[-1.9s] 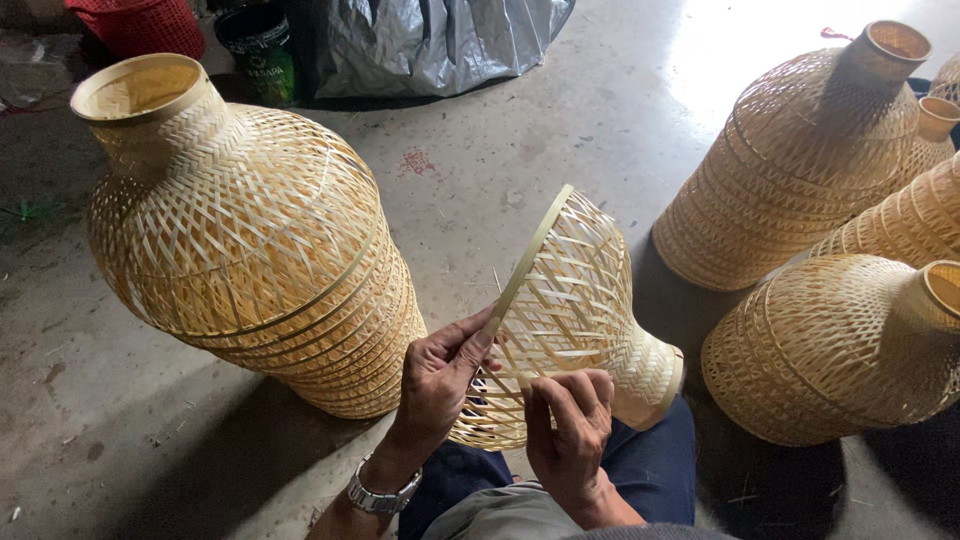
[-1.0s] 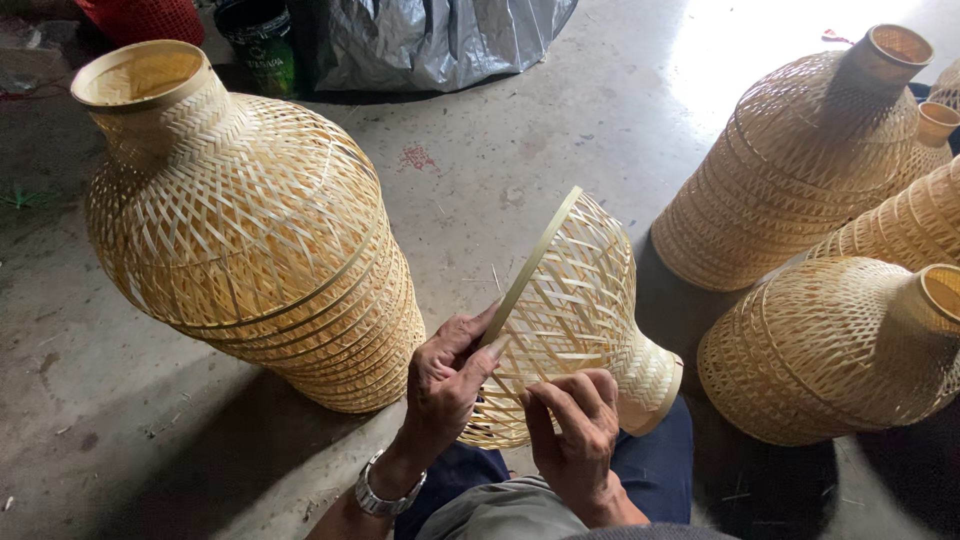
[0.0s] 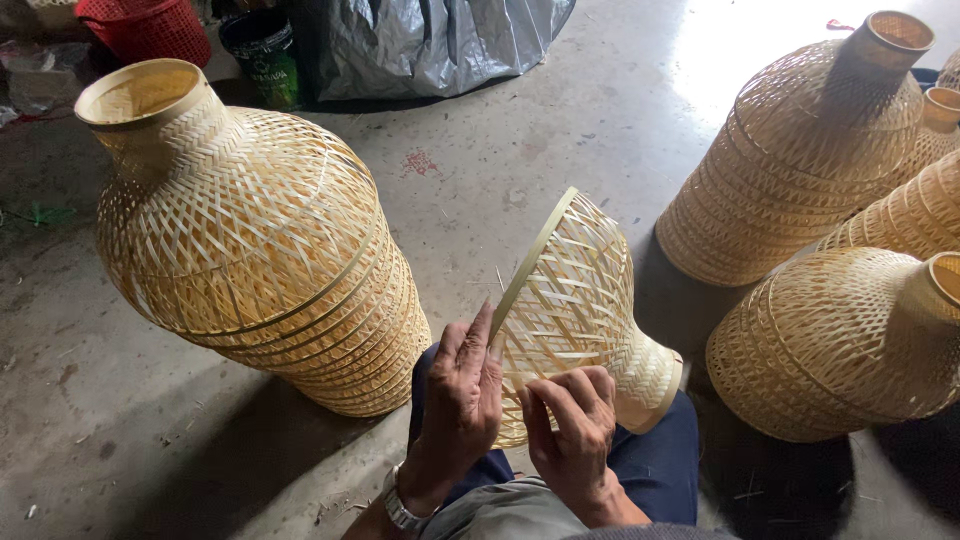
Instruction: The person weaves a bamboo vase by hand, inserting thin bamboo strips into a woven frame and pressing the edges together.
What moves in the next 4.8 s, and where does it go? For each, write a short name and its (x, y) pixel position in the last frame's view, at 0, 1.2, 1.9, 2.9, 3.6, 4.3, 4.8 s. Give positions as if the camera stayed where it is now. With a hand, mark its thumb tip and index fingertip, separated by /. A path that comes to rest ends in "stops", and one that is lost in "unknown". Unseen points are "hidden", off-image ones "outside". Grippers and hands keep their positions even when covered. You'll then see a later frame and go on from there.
left hand: (494, 352)/(486, 300) (502, 365)/(507, 316) (501, 365)/(501, 316) (496, 355)/(498, 321) (496, 361)/(500, 321) (494, 360)/(500, 318) (494, 349)/(505, 314)
right hand: (523, 389)/(528, 387) (527, 368)/(530, 344) (529, 364)/(532, 351) (541, 369)/(532, 353) (543, 358)/(541, 350) (540, 359)/(543, 351) (520, 395)/(539, 383)

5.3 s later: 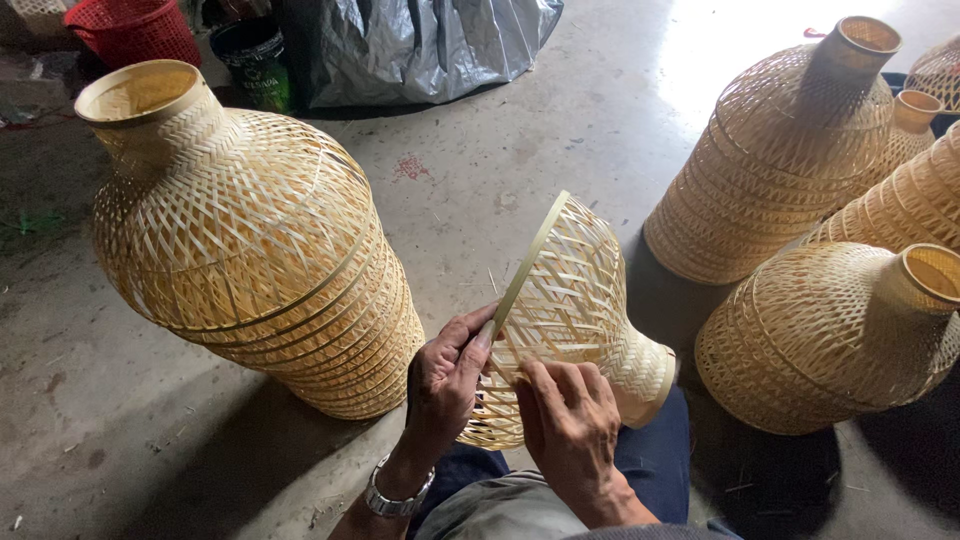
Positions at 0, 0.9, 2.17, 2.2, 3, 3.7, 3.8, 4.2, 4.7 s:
bell-shaped woven bamboo vase frame: (561, 330) (555, 322) (562, 331) (562, 332) (532, 313) (532, 328) (532, 329) (535, 325) (533, 321)
left hand: (487, 332)/(501, 304) (494, 317)/(501, 288) (500, 329)/(504, 304) (499, 329)/(503, 303) (457, 314)/(452, 289) (457, 343)/(446, 282) (453, 343)/(441, 281) (454, 322)/(429, 277) (454, 324)/(443, 283)
right hand: (520, 383)/(529, 357) (530, 373)/(538, 361) (529, 382)/(534, 378) (529, 382)/(534, 378) (640, 356)/(700, 332) (629, 374)/(671, 341) (629, 376)/(671, 343) (631, 379)/(670, 347) (629, 370)/(667, 340)

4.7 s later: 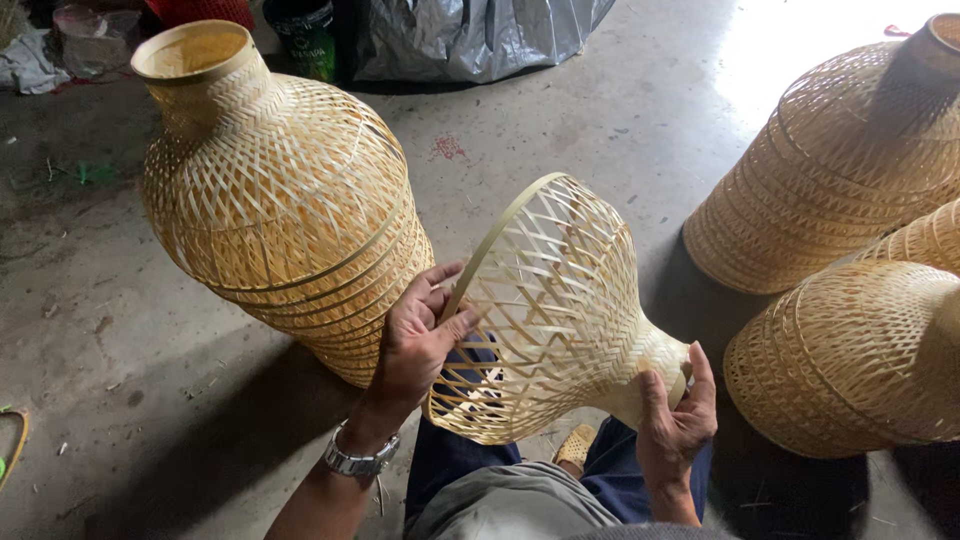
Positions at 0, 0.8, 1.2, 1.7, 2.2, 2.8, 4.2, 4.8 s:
left hand: (474, 311)/(467, 268) (447, 289)/(463, 285) (453, 286)/(455, 268) (452, 281)/(444, 253) (458, 274)/(448, 245) (468, 274)/(457, 243) (501, 294)/(499, 288) (489, 273)/(493, 262)

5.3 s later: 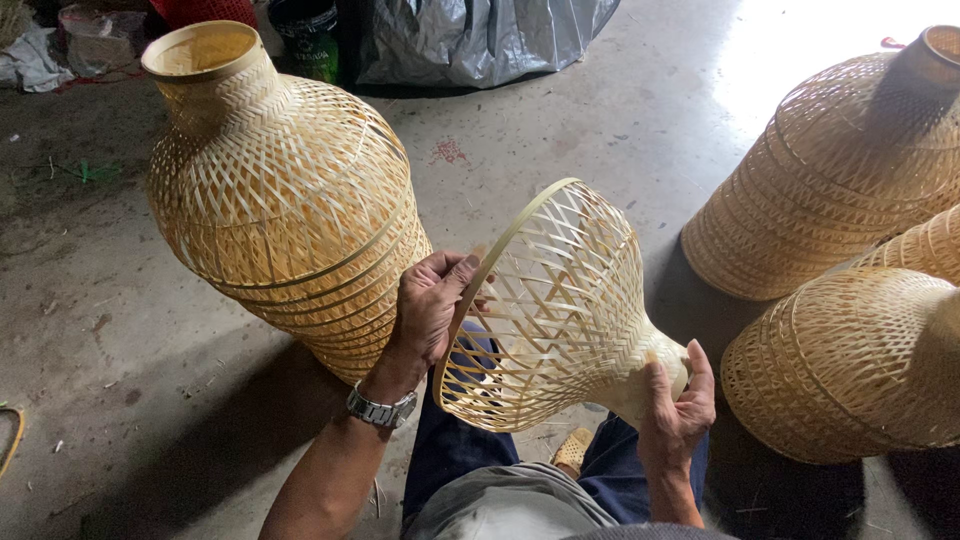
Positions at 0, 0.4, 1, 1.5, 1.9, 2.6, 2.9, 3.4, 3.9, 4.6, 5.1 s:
bell-shaped woven bamboo vase frame: (557, 310) (556, 310) (554, 310) (558, 317) (556, 315) (557, 317) (549, 315) (561, 309) (582, 298) stops
left hand: (470, 259)/(477, 266) (472, 262)/(464, 244) (471, 267)/(452, 232) (469, 271)/(432, 218) (461, 267)/(425, 215) (460, 265)/(427, 214) (460, 267)/(439, 225) (450, 275)/(456, 254) (489, 303)/(494, 284) (490, 302)/(499, 281) (496, 311)/(498, 283)
right hand: (655, 365)/(691, 345) (654, 364)/(692, 344) (656, 357)/(701, 336) (506, 397)/(532, 316) (527, 395)/(565, 314) (523, 400)/(557, 327) (629, 367)/(685, 334) (658, 387)/(649, 375) (678, 382)/(674, 364) (671, 387)/(665, 371) (667, 389)/(667, 373)

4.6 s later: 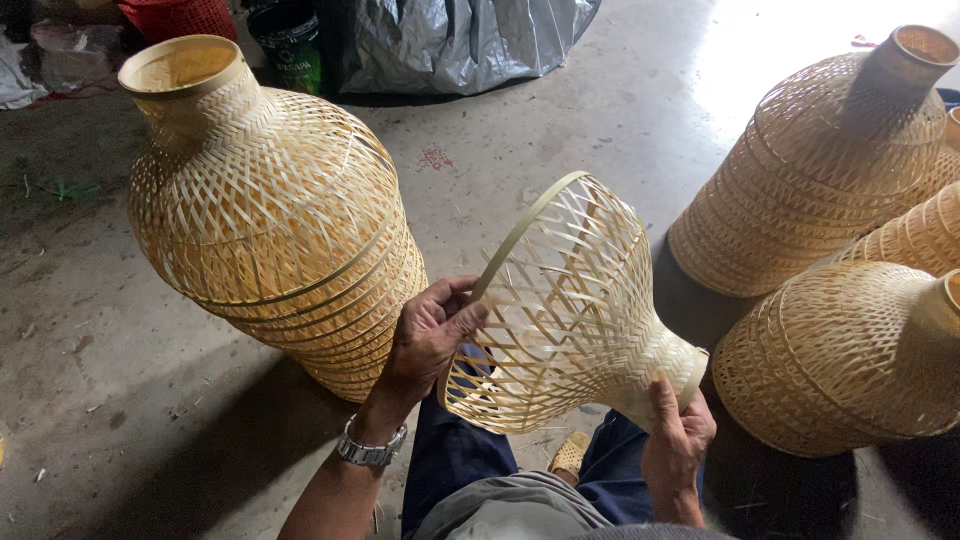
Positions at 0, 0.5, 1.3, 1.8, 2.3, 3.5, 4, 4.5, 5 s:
bell-shaped woven bamboo vase frame: (567, 309) (571, 308) (568, 311) (564, 313) (566, 312) (578, 306) (591, 299) stops
left hand: (481, 308)/(489, 287) (488, 317)/(488, 289) (484, 298)/(472, 275) (509, 328)/(464, 249) (512, 339)/(463, 254) (460, 305)/(472, 278) (475, 299)/(479, 283) (493, 292)/(493, 266) (508, 290)/(470, 233)

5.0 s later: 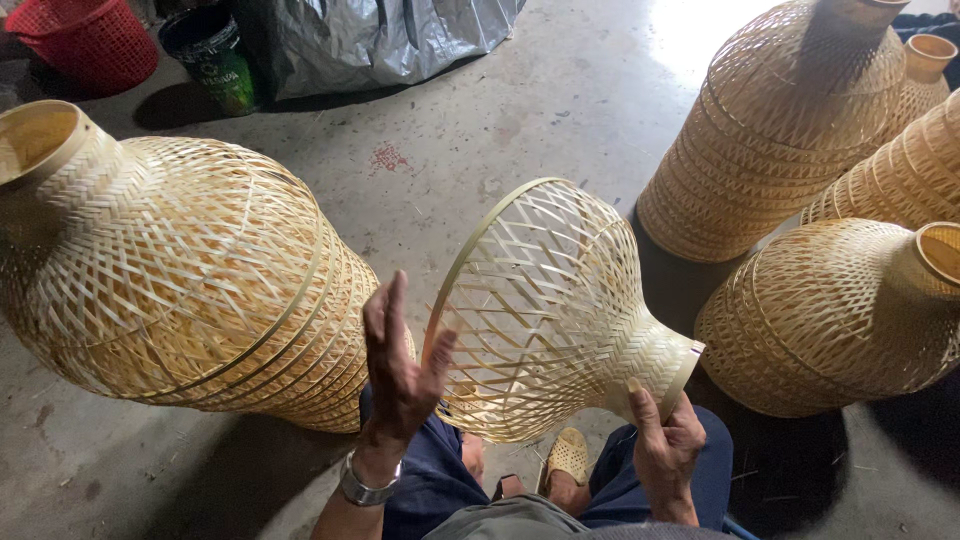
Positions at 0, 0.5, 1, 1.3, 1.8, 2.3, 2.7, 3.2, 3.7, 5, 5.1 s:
bell-shaped woven bamboo vase frame: (557, 312) (560, 307) (553, 304) (565, 298) stops
left hand: (448, 331)/(398, 274) (536, 379)/(527, 320) (538, 380)/(527, 317) (460, 341)/(413, 284) (453, 313)/(458, 291) (457, 314)/(466, 295) (453, 313)/(462, 297) (463, 311)/(473, 294) (495, 362)/(484, 323) (463, 308)/(442, 261) (495, 336)/(474, 285)
right hand: (641, 394)/(639, 379) (638, 397)/(637, 382) (633, 399)/(633, 383) (644, 391)/(644, 378) (663, 384)/(650, 370) (670, 390)/(662, 370) (662, 387)/(652, 372) (669, 389)/(658, 371) (666, 389)/(658, 370) (656, 390)/(647, 376) (654, 390)/(647, 375)

